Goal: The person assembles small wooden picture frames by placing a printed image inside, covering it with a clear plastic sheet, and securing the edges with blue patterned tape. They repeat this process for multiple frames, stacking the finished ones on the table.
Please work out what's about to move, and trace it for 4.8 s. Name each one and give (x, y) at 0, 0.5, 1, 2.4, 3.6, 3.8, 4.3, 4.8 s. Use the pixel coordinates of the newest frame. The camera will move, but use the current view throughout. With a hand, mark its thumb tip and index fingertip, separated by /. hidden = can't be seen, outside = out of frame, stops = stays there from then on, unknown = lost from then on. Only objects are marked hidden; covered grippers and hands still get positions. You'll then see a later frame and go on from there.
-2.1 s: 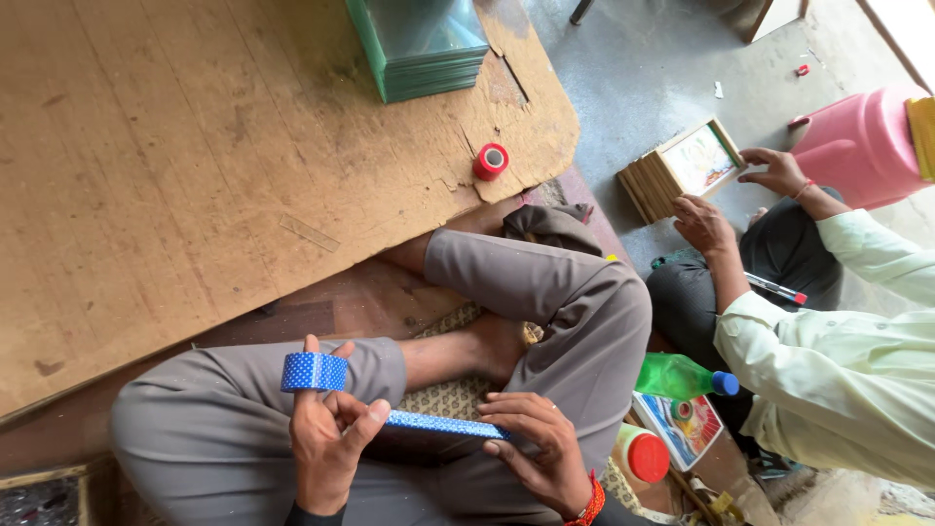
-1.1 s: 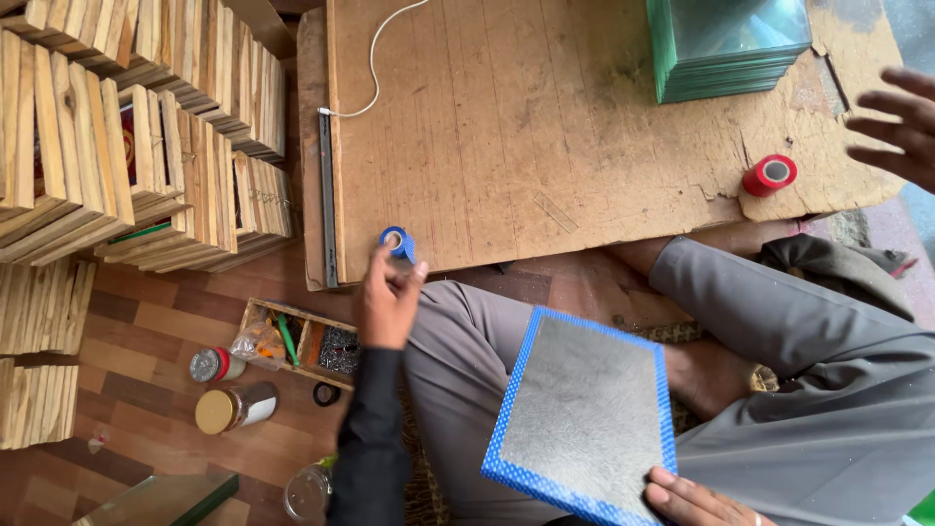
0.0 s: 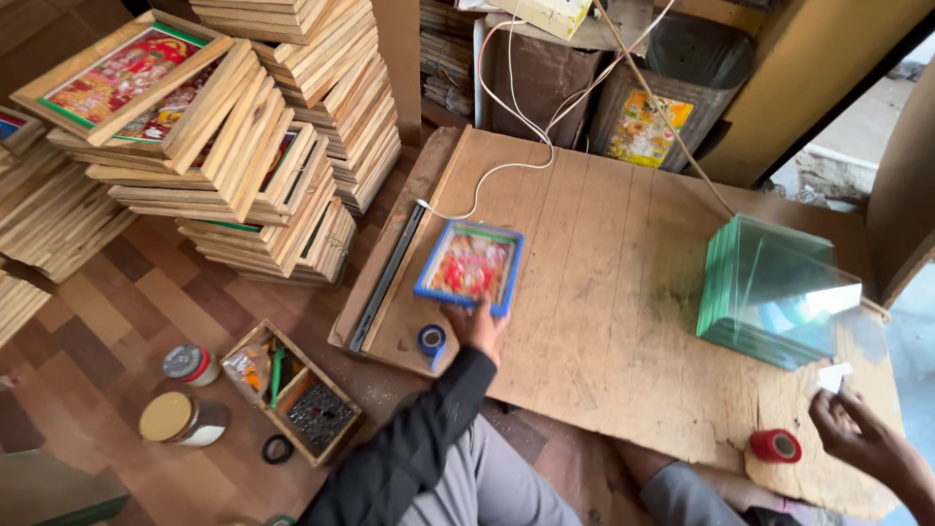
picture frame with finished blue taped border: (470, 267) (488, 194) (501, 184) stops
blue patterned tape roll: (431, 340) (431, 340) (431, 340) (431, 342) (672, 368) stops
wooden frame with red deity print: (123, 76) (123, 76) (123, 76) (459, 199) (562, 387) (570, 383) (547, 386) (550, 387)
clear cover sheet: hidden hidden hidden hidden (784, 289) (784, 289) (814, 335) (590, 457)
left hand: (487, 286)/(438, 284) (515, 198)/(474, 191) (385, 207)/(356, 171) (366, 139)/(370, 140) (499, 408)/(499, 402) (506, 407)/(504, 401) (492, 402)/(488, 395) (556, 413)/(571, 385)
right hand: (777, 458)/(797, 435) (832, 416)/(858, 402) (596, 425)/(612, 393) (444, 375)/(432, 338) (808, 402)/(842, 361) (773, 374)/(796, 319) (813, 384)/(811, 378) (642, 515)/(660, 490)

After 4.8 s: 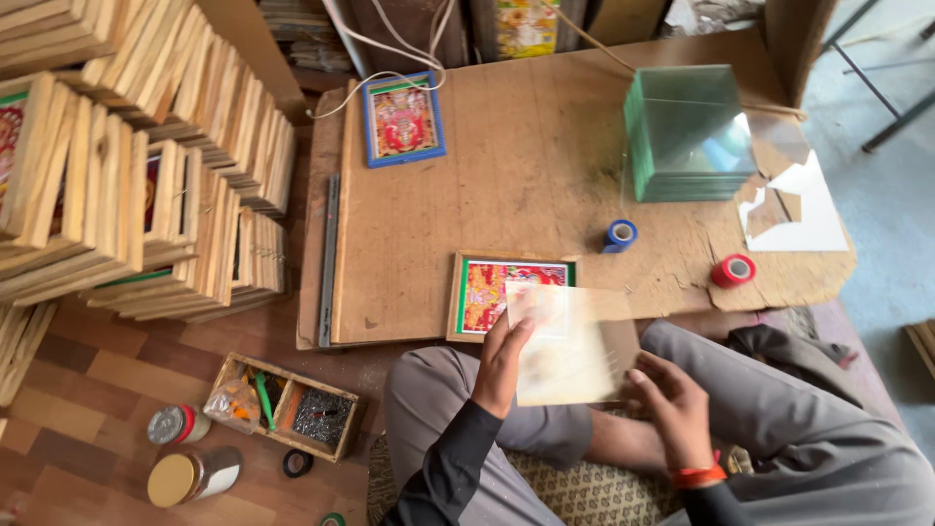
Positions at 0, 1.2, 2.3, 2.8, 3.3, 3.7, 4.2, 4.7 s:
clear cover sheet: (573, 345) (599, 311) (585, 314) (517, 301) stops
left hand: (526, 320)/(534, 290) (581, 282)/(572, 244) (501, 336)/(499, 305) (466, 354)/(454, 309) (464, 351)/(464, 316) (464, 348)/(458, 321) (459, 341)/(458, 315) (449, 318)/(445, 311)
right hand: (636, 374)/(646, 347) (622, 361)/(619, 306) (668, 343)/(667, 313) (579, 352)/(587, 328) (586, 352)/(581, 339) (584, 350)/(583, 338) (584, 352)/(585, 338) (570, 366)/(570, 355)

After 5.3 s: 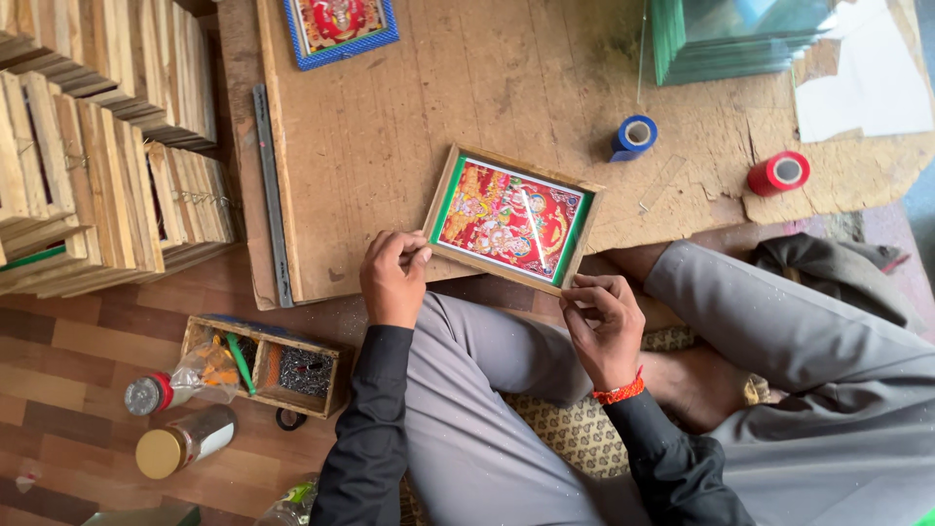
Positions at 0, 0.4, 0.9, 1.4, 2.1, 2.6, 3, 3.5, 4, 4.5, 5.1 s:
blue patterned tape roll: (634, 136) (634, 136) (639, 136) (598, 300) (583, 334) (585, 317) (582, 319) (581, 318) (572, 305) hidden hidden
left hand: (425, 250)/(419, 242) (429, 244)/(421, 241) (416, 250)/(411, 233) (595, 321)/(585, 282) (420, 250)/(406, 257) (419, 238)/(403, 248) (420, 238)/(404, 250) (420, 238)/(404, 250) (420, 237)/(403, 249) (454, 243)/(392, 200) (455, 227)/(415, 205)
right hand: (566, 299)/(568, 289) (572, 297)/(575, 285) (646, 155)/(649, 135) (628, 323)/(621, 295) (574, 346)/(572, 319) (583, 338)/(577, 304) (582, 341)/(572, 303) (583, 339)/(564, 296) (579, 334)/(567, 297) (571, 285)/(550, 261) (571, 277)/(546, 259)

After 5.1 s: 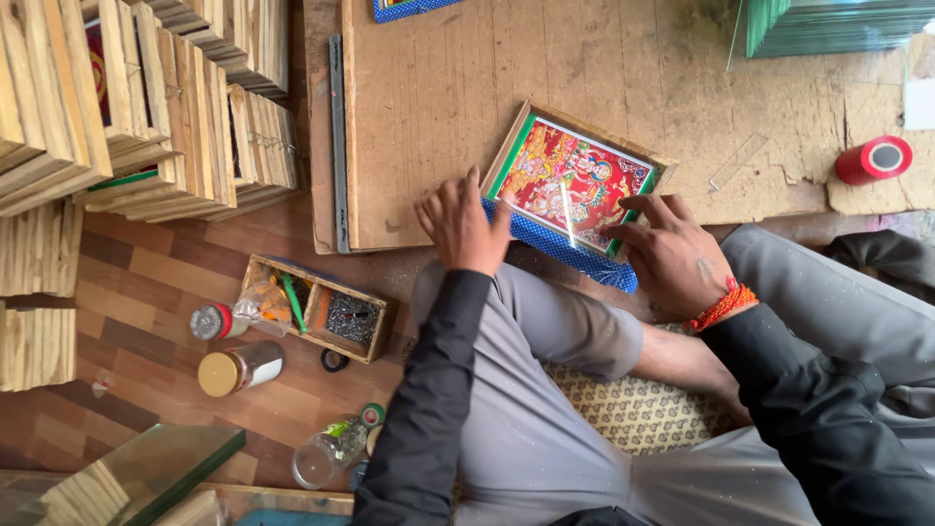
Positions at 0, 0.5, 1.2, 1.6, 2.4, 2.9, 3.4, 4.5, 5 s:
blue patterned tape roll: hidden hidden hidden hidden hidden hidden hidden (708, 258) (590, 177)
wooden frame with red deity print: (574, 187) (598, 209) (599, 210) (601, 210) (598, 200) (604, 207) (596, 201) (614, 206) (631, 272)
clear cover sheet: (574, 187) (598, 209) (599, 210) (601, 210) (598, 200) (604, 207) (596, 201) (614, 206) hidden
left hand: (513, 193)/(476, 167) (521, 235)/(507, 232) (550, 261)/(532, 214) (546, 263)/(534, 216) (514, 263)/(531, 217) (498, 248)/(531, 225) (503, 248)/(536, 215) (532, 262)/(542, 234) (471, 255)/(470, 240)
right hand: (630, 252)/(605, 232) (652, 256)/(640, 236) (646, 274)/(644, 238) (644, 275)/(645, 238) (582, 272)/(573, 232) (526, 249)/(518, 167) (567, 265)/(564, 184) (624, 233)/(626, 224) (639, 293)/(655, 277)

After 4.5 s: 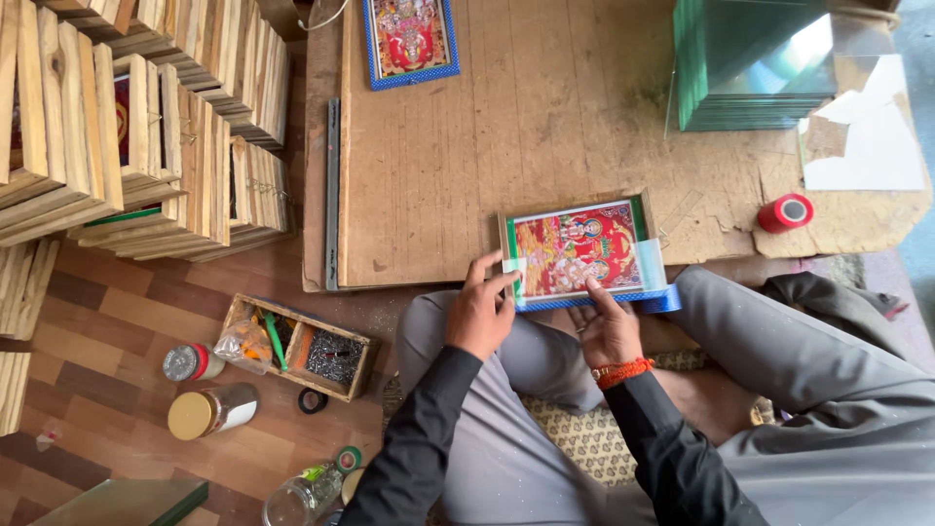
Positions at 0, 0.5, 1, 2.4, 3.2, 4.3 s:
blue patterned tape roll: (662, 298) (558, 223) (438, 293) (430, 314) (422, 316) (446, 311)
wooden frame with red deity print: (579, 251) (597, 298) (508, 335) (536, 351) (534, 347) (569, 366)
left hand: (508, 302)/(516, 276) (457, 286)/(455, 275) (447, 306)/(439, 287) (486, 342)/(426, 282) (483, 347)/(411, 288) (489, 351)/(469, 291)
right hand: (589, 276)/(590, 268) (603, 324)/(616, 310) (541, 363)/(549, 339) (504, 362)/(492, 315) (528, 362)/(514, 322) (695, 460)/(721, 411)

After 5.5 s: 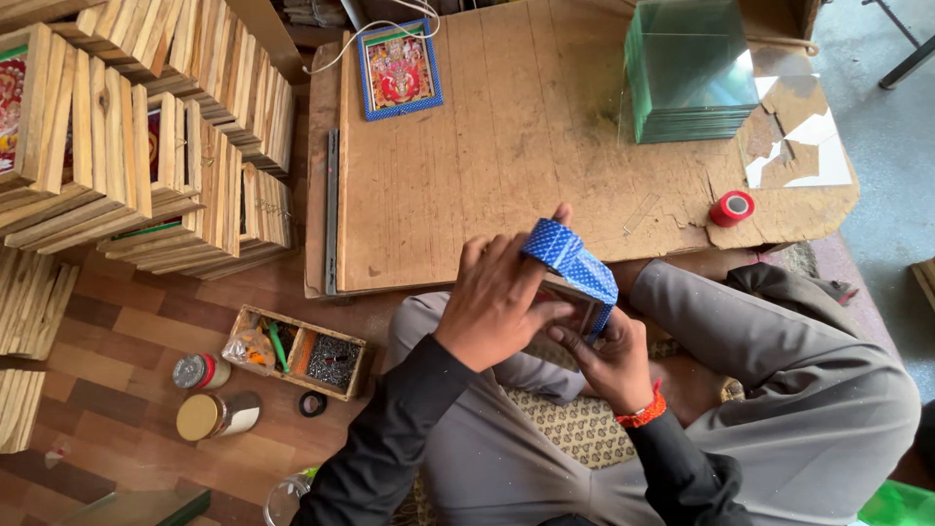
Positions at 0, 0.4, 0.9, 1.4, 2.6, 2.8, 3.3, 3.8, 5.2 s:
blue patterned tape roll: (549, 241) (461, 209) (444, 215) (459, 221) (480, 229) (470, 240) (455, 262) (444, 278) (450, 289)
wooden frame with red deity print: (580, 300) (534, 298) (548, 299) (554, 300) (566, 311) (564, 312) (539, 310) (551, 313) (555, 330)
clear cover sheet: hidden (534, 298) (548, 299) (554, 300) (566, 311) (564, 312) hidden hidden hidden
left hand: (572, 311)/(558, 215) (484, 222)/(473, 196) (503, 232)/(440, 180) (517, 243)/(460, 185) (536, 259)/(481, 193) (533, 267)/(472, 200) (513, 274)/(453, 227) (505, 287)/(442, 238) (513, 302)/(450, 247)
right hand: (552, 330)/(558, 304) (554, 317)/(562, 296) (572, 320)/(580, 299) (611, 310)/(609, 292) (562, 263)/(571, 255) (601, 289)/(602, 295) (550, 326)/(521, 280) (608, 349)/(585, 318) (643, 246)/(632, 219)

